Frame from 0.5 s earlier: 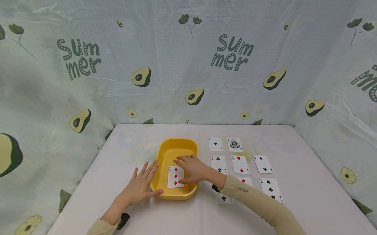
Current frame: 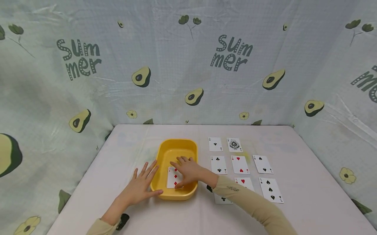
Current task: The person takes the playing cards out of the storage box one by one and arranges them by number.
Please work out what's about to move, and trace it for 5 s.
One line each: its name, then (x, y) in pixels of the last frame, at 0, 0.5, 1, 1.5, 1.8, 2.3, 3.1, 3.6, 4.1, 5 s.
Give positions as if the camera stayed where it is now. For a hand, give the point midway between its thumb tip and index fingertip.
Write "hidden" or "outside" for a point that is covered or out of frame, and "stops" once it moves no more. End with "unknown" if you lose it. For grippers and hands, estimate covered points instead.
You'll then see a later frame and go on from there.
three of diamonds playing card: (176, 177) (176, 177) (176, 176) (176, 175) (178, 173) (183, 170) (210, 173) (231, 176) (254, 184) (292, 188)
right hand: (170, 175) (171, 177) (171, 176) (171, 175) (172, 174) (178, 171) (206, 173) (228, 177) (253, 184) (289, 187)

